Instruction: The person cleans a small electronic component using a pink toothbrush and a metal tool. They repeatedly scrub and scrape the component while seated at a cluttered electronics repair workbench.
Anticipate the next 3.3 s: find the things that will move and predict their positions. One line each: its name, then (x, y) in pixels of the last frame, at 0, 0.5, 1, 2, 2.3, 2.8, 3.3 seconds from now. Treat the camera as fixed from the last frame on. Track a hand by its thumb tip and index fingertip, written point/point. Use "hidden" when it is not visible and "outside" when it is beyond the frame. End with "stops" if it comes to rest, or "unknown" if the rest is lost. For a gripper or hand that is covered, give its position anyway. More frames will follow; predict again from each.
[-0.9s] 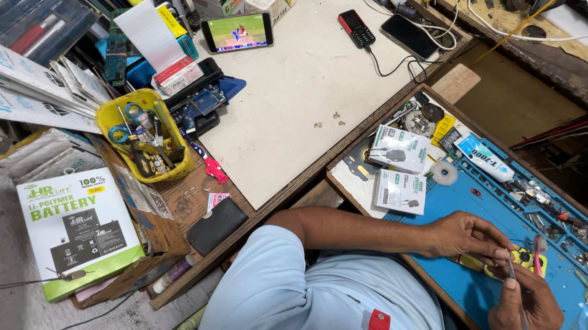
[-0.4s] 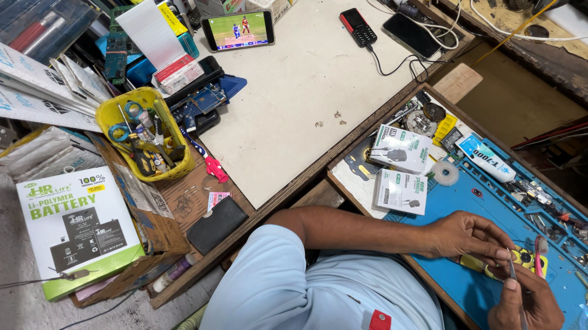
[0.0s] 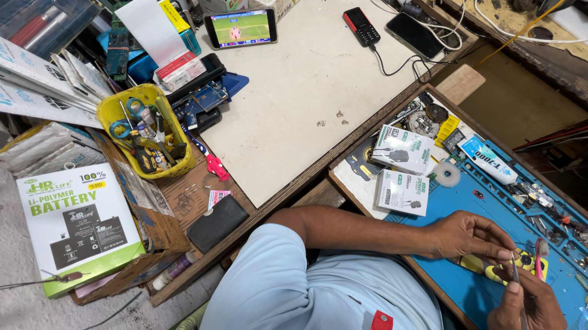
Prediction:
thin metal tool: (520, 297) (519, 294) (517, 292) (528, 312) (562, 326) outside outside
tiny electronic component: (512, 254) (512, 256) (510, 255) (513, 259) (517, 257) (525, 263) (527, 271)
left hand: (501, 253)/(505, 251) (501, 253)/(504, 250) (501, 250)/(504, 247) (504, 252)/(510, 247) (509, 250)/(516, 248) (516, 254)/(524, 259) (519, 259)/(526, 265)
right hand: (516, 286)/(513, 280) (517, 286)/(518, 280) (513, 282)/(511, 272) (524, 291)/(524, 284) (556, 301)/(556, 302) (561, 309)/(567, 323) (551, 309)/(563, 327)

